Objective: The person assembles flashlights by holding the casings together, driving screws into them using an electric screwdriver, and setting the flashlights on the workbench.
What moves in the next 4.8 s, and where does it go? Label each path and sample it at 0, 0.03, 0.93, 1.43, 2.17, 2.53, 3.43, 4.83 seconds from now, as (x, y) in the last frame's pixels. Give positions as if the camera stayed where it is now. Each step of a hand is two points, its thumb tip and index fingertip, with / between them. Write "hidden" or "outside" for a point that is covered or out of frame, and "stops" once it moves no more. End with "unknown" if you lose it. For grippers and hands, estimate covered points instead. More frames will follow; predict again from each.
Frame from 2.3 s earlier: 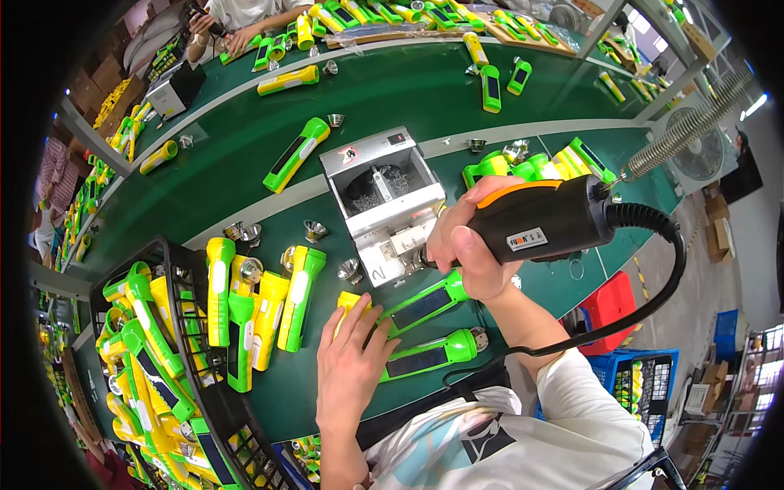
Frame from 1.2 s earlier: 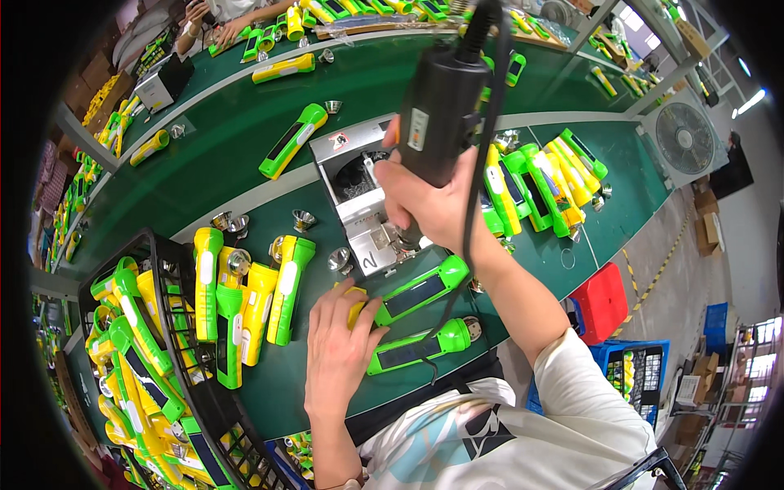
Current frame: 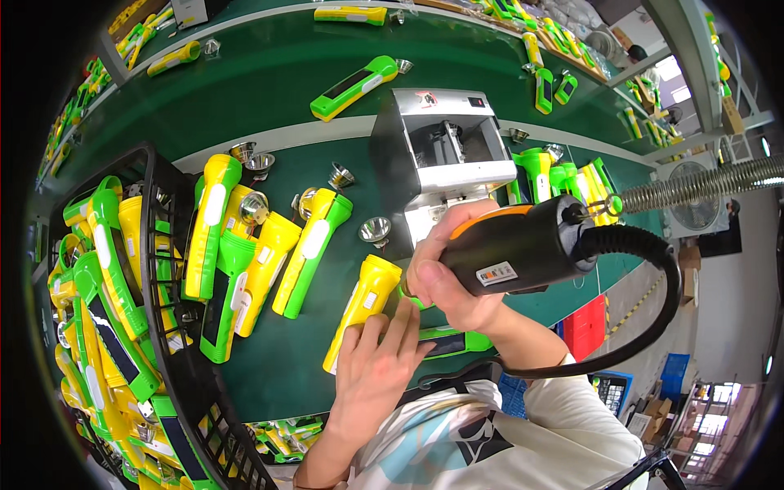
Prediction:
black and orange electric screwdriver: (508, 249) (508, 251) (637, 236) (625, 235) (620, 225) (609, 225) (561, 296) (421, 305)
green solar-panel flashlight: (416, 298) (416, 298) (468, 308) (485, 285) (476, 291) (474, 294) (437, 313) (467, 294)
left hand: (425, 349)/(410, 312) (425, 349)/(410, 312) (409, 330)/(409, 303) (413, 315)/(414, 286) (405, 327)/(404, 299) (404, 329)/(405, 301) (403, 324)/(404, 304) (381, 315)/(384, 297)
right hand: (411, 269)/(425, 235) (410, 270)/(425, 237) (590, 232)/(596, 191) (566, 226)/(578, 187) (554, 221)/(566, 181) (531, 214)/(553, 179) (454, 311)/(487, 272) (400, 346)/(400, 304)

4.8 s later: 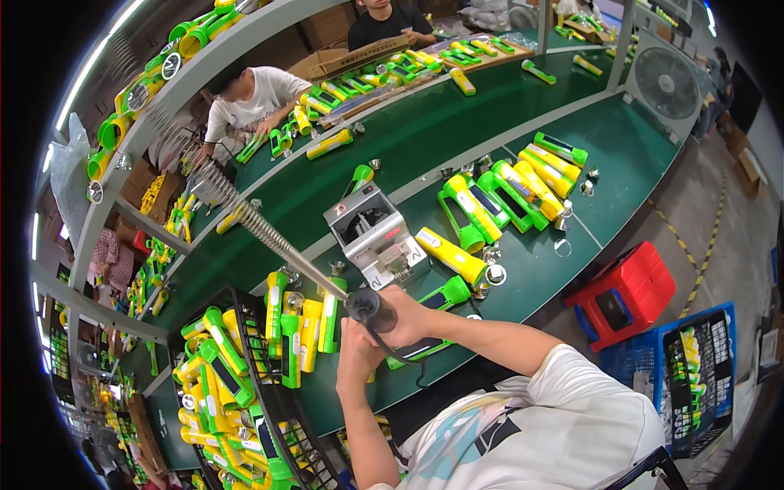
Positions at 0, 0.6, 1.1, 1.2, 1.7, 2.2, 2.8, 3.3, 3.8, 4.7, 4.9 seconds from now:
black and orange electric screwdriver: (371, 310) (375, 311) (405, 267) (442, 238) (507, 223) (472, 234) (436, 266) (427, 230) (434, 268) (433, 276) (440, 245)
green solar-panel flashlight: (436, 300) (441, 298) (450, 290) (426, 309) (435, 306) (405, 293) (442, 113) (450, 123) stops
green and yellow solar-panel flashlight: (358, 183) (358, 183) (358, 183) (358, 183) (358, 183) (358, 183) (358, 183) (358, 183) (358, 183) (355, 168) (306, 170)
green and yellow flashlight with white switch: hidden hidden hidden hidden hidden hidden hidden hidden (355, 134) (353, 142) (295, 141)
left hand: (393, 335)/(387, 321) (393, 337)/(386, 322) (403, 332)/(396, 318) (403, 333)/(396, 313) (401, 337)/(396, 313) (374, 329)/(361, 306) (422, 131)/(412, 121) (346, 131)/(349, 121) (350, 148)/(342, 143) (362, 165)/(346, 149) (311, 165)/(290, 154)
right hand: (365, 335)/(358, 312) (366, 335)/(360, 302) (374, 306)/(376, 271) (396, 283)/(399, 248) (458, 251)/(466, 213) (446, 264)/(444, 221) (449, 284)/(438, 241) (422, 233)/(409, 210) (437, 286)/(427, 241) (440, 295)/(436, 251) (443, 270)/(445, 226)

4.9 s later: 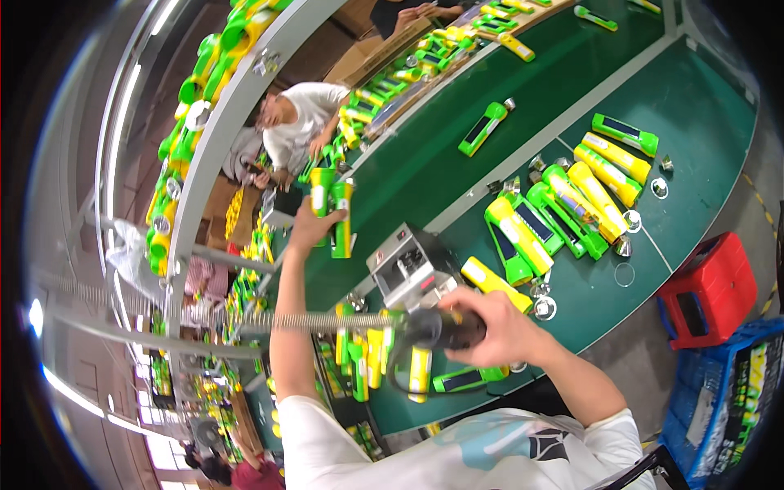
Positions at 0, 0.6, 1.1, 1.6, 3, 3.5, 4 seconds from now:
black and orange electric screwdriver: (443, 328) (481, 305) (529, 302) (495, 323) (497, 300) (448, 301) (420, 279)
green solar-panel flashlight: (469, 379) (469, 379) (469, 379) (469, 379) (469, 379) (479, 374) (480, 355)
green and yellow solar-panel flashlight: (342, 219) (358, 331) (371, 336) (370, 345) stops
green and yellow flashlight with white switch: (320, 200) (341, 333) (360, 347) (330, 371) (403, 365) (400, 374) (400, 374)
left hand: (345, 213)/(325, 204) (374, 339)/(346, 332) (377, 356)/(350, 350) (343, 382)/(319, 369) (406, 381)/(392, 370) (468, 392)/(463, 373) (472, 377)/(463, 357)
right hand: (449, 349)/(446, 311) (453, 337)/(454, 303) (489, 319)/(500, 287) (470, 333)/(493, 298) (453, 318)/(460, 279) (407, 315)/(403, 288) (393, 299)/(391, 281)

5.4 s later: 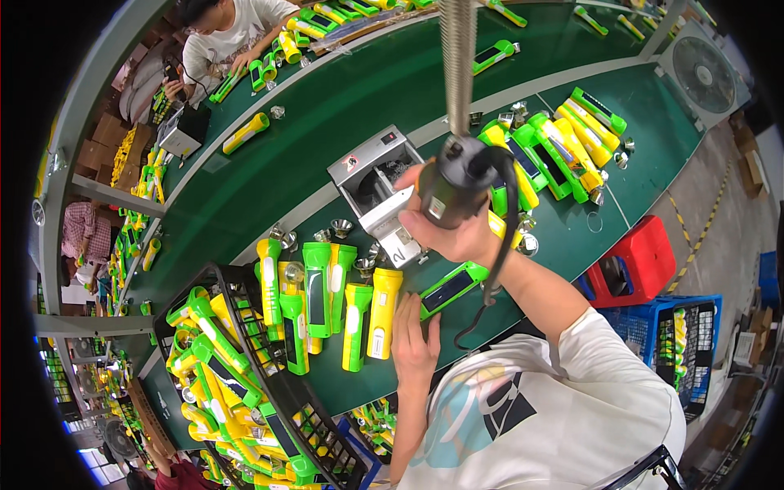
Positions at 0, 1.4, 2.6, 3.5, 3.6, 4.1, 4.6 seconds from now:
black and orange electric screwdriver: (453, 184) (459, 253) (452, 269) (512, 207) (506, 207) (466, 170) (471, 179)
green solar-panel flashlight: (450, 289) (436, 292) (432, 294) (459, 276) (459, 277) (456, 278) hidden
left hand: (431, 315)/(417, 299) (439, 310)/(381, 285) (442, 302)/(386, 279) (440, 307)/(421, 291) stops
right hand: (397, 217)/(400, 190) (399, 282)/(407, 280) (406, 277)/(409, 259) (458, 221)/(461, 178) (454, 222)/(457, 178) (406, 203)/(405, 171) (406, 209)/(409, 173)

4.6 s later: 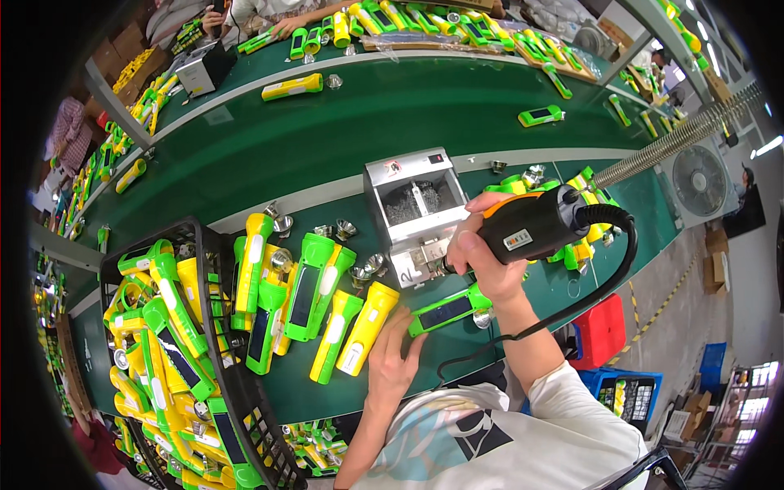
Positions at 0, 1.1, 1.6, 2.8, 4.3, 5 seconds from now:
black and orange electric screwdriver: (527, 227) (525, 242) (509, 208) (463, 322) (543, 256) (458, 156)
green solar-panel flashlight: hidden (446, 312) (449, 308) (412, 318) (439, 312) (450, 303)
right hand: (455, 234)/(470, 202) (453, 246)/(468, 218) (443, 231)/(451, 206) (412, 328)/(422, 308) (468, 261)/(471, 243) (422, 209)/(423, 183)

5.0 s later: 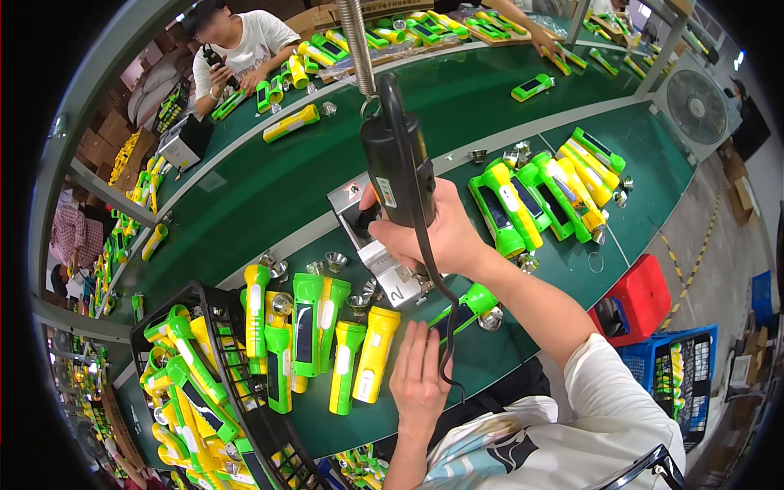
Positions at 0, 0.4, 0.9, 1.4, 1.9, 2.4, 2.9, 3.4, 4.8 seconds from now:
black and orange electric screwdriver: (397, 165) (443, 196) (526, 251) (511, 257) (482, 266) (482, 267) (510, 277) (511, 274) (536, 240)
left hand: (443, 352)/(437, 334) (453, 347)/(450, 324) stops
right hand: (375, 231)/(370, 204) (397, 259)/(393, 232) (457, 290)/(454, 256) (448, 295)/(447, 264) (437, 296)/(443, 258) (433, 303)/(438, 271) (449, 299)/(457, 265) (449, 299)/(453, 268) (481, 251)/(486, 199)

